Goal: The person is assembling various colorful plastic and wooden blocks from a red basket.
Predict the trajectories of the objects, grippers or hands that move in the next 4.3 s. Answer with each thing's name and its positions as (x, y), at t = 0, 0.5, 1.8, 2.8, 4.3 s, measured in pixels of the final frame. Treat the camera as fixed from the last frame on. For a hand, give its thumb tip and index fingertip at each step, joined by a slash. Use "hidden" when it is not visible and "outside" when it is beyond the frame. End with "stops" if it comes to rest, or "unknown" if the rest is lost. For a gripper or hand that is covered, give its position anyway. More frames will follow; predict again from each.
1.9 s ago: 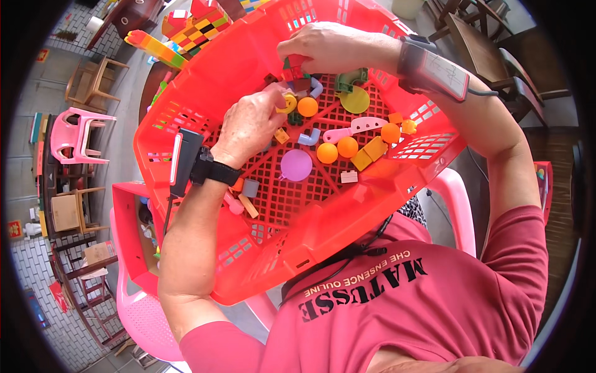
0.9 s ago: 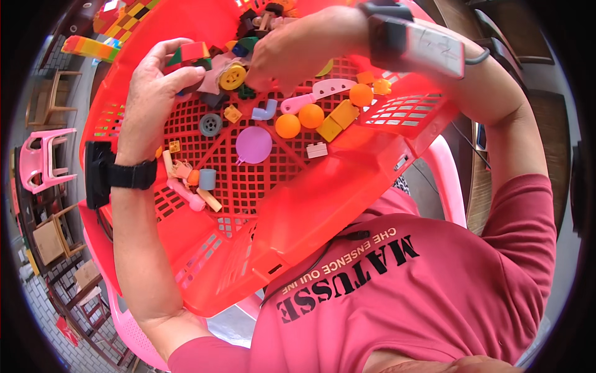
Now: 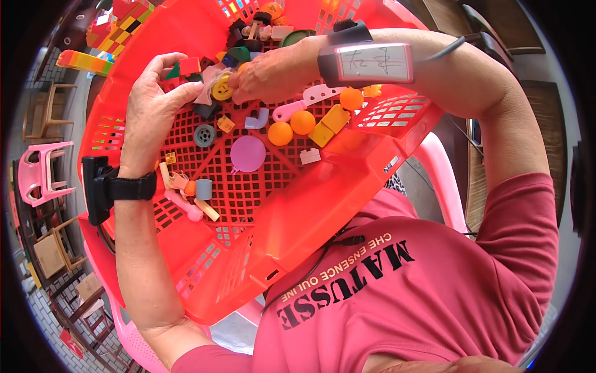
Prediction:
multicolored block cluster: (185, 70) (183, 68) (169, 60) (164, 82) (135, 71)
green wedge block: hidden hidden (191, 29) (177, 53) (165, 39)
left hand: (197, 81)/(188, 56) (189, 78)/(188, 56) (133, 54)/(162, 38) (147, 54)/(163, 52) (118, 95)/(129, 33)
right hand: (264, 94)/(254, 97) (270, 88)/(256, 90) (203, 35)/(186, 23) (190, 47)/(180, 45) (176, 39)/(173, 28)

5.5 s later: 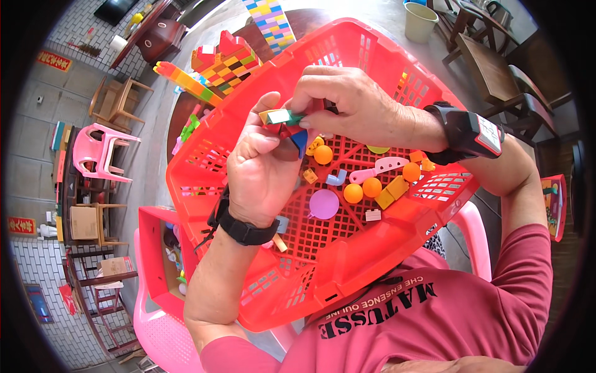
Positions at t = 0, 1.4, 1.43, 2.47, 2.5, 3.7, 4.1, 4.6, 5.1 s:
multicolored block cluster: (284, 127) (286, 132) (286, 132) (290, 138) (289, 137) (290, 130) (279, 118) (282, 122) (292, 118)
green wedge block: (296, 118) (297, 126) (297, 126) (291, 136) (288, 136) (300, 124) (292, 112) (297, 112) (301, 120)
left hand: (271, 139)/(277, 93) (274, 137)/(279, 96) (274, 137)/(279, 96) (264, 131)/(285, 108) (260, 127)/(284, 106) (284, 120)/(294, 102) (282, 114)/(284, 88) (299, 126)/(277, 85) (300, 116)/(288, 99)
right hand: (308, 122)/(309, 109) (310, 122)/(309, 114) (310, 122)/(309, 115) (316, 132)/(317, 119) (314, 133)/(314, 119) (312, 125)/(312, 112) (301, 116)/(315, 112) (304, 110)/(316, 111) (300, 108)/(306, 107)

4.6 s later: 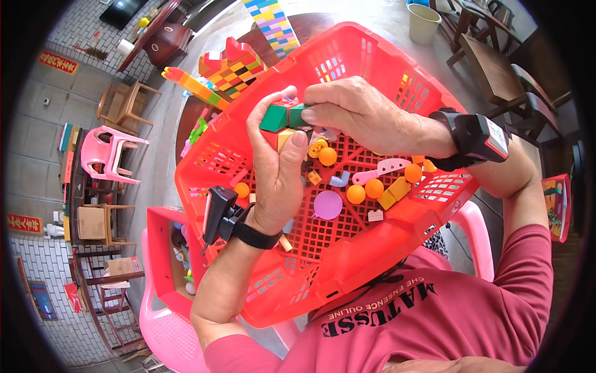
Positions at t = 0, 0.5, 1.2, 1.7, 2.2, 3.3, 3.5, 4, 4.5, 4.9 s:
multicolored block cluster: (285, 125) (296, 121) (294, 146) (292, 148) (281, 119) (277, 108) (277, 108) (276, 113) (280, 106) (284, 112)
green wedge block: (299, 116) (305, 123) hidden hidden (285, 111) (272, 96) (266, 101) (265, 105) (266, 115) (280, 127)
small yellow block: (315, 178) (315, 178) (315, 178) (315, 178) (317, 174) (306, 87) (305, 89) (302, 98) (300, 90) (302, 102)
left hand: (300, 129)/(281, 91) (304, 120)/(292, 103) (305, 153)/(295, 143) (299, 153)/(285, 145) (262, 103)/(286, 104) (246, 101)/(281, 99) (240, 100)/(279, 97) (241, 103)/(271, 94) (266, 114)/(273, 94) (310, 131)/(273, 91)
right hand: (305, 114)/(317, 114) (303, 111)/(310, 111) (360, 123)/(348, 123) (333, 172)/(314, 174) (338, 183)/(322, 184) (309, 85)/(323, 86) (307, 89)/(313, 90) (307, 95)/(304, 99) (307, 93)/(299, 81) (305, 97)/(305, 97)

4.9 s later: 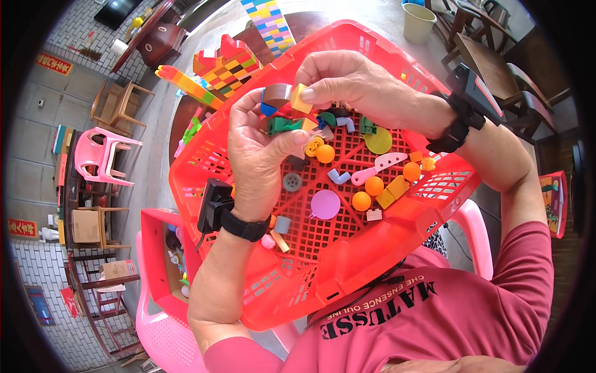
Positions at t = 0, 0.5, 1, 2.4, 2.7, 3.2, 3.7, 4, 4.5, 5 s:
multicolored block cluster: (282, 109) (285, 113) (287, 123) (283, 114) (287, 121) (292, 122) (290, 120) (290, 120) (290, 118) (293, 124)
green wedge block: (278, 125) (277, 128) (285, 140) (280, 131) (284, 139) (288, 141) (287, 139) (288, 136) (287, 137) (289, 141)
small yellow block: (302, 98) (305, 100) (302, 114) (306, 89) (302, 105) (304, 105) (306, 93) (305, 103) (305, 103) (305, 118)
left hand: (310, 129)/(270, 88) (316, 132)/(271, 92) (325, 142)/(272, 104) (311, 126)/(270, 96) (326, 137)/(269, 99) (328, 141)/(277, 100) (321, 140)/(277, 98) (319, 142)/(278, 97) (325, 145)/(278, 95) (328, 143)/(286, 100)
right hand: (305, 93)/(303, 93) (308, 92)/(300, 94) (303, 111)/(306, 107) (313, 81)/(300, 82) (308, 101)/(299, 99) (309, 111)/(302, 106) (313, 87)/(301, 92) (315, 104)/(302, 96) (314, 108)/(301, 100) (316, 122)/(311, 113)

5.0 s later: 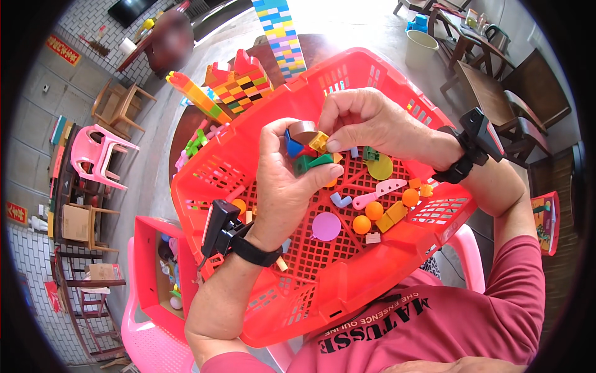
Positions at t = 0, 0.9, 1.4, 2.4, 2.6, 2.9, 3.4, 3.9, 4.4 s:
multicolored block cluster: (308, 147) (300, 140) (301, 137) (306, 144) (310, 144) (309, 145) (267, 134) (281, 133) (289, 135)
green wedge block: (304, 164) hidden hidden hidden hidden hidden (260, 140) (285, 140) (294, 143)
small yellow block: (319, 143) (296, 136) (305, 143) (307, 145) (310, 147) (316, 153) (268, 124) (278, 125) (290, 125)
left hand: (341, 168)/(303, 124) (291, 153)/(288, 100) (307, 149)/(299, 109) (318, 146)/(303, 113) (326, 155)/(308, 112) (330, 163)/(315, 120) (254, 117)/(273, 123) (263, 118)/(282, 119) (275, 127)/(287, 116)
right hand: (330, 148)/(326, 138) (321, 132)/(317, 121) (320, 142)/(314, 123) (318, 138)/(319, 136) (319, 133)/(318, 134) (318, 141)/(324, 140) (327, 123)/(325, 112) (347, 155)/(328, 149) (345, 156)/(334, 154)

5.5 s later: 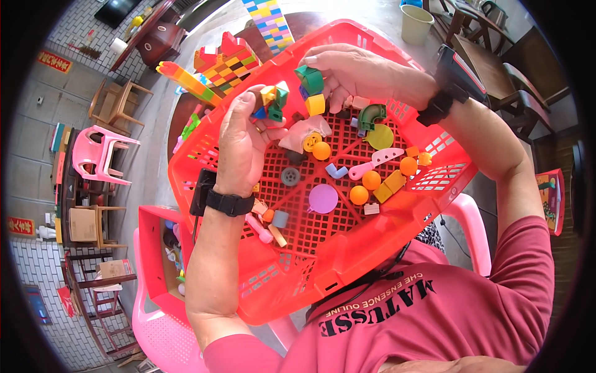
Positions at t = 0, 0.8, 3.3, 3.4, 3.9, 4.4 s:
multicolored block cluster: (270, 102) (275, 102) (253, 101) (260, 99) (271, 112) (281, 116)
green wedge block: (277, 110) (286, 104) (258, 106) (267, 110) (272, 122) (279, 127)
small yellow block: (267, 92) (268, 94) hidden (257, 93) (270, 104) (282, 107)
bunch of rounded green, blue and yellow blocks: (312, 88) (316, 89) (322, 129) (317, 124) (318, 105) (320, 125)
left hand: (243, 94)/(262, 88) (253, 97)/(271, 86) (242, 99)/(248, 85) (255, 103)/(259, 89) (267, 113)/(268, 97) (277, 114)/(280, 99)
right hand: (308, 57)/(299, 71) (307, 58)/(302, 80) (333, 129)/(314, 121) (328, 127)/(315, 119) (326, 107)/(316, 98) (326, 131)/(320, 121)

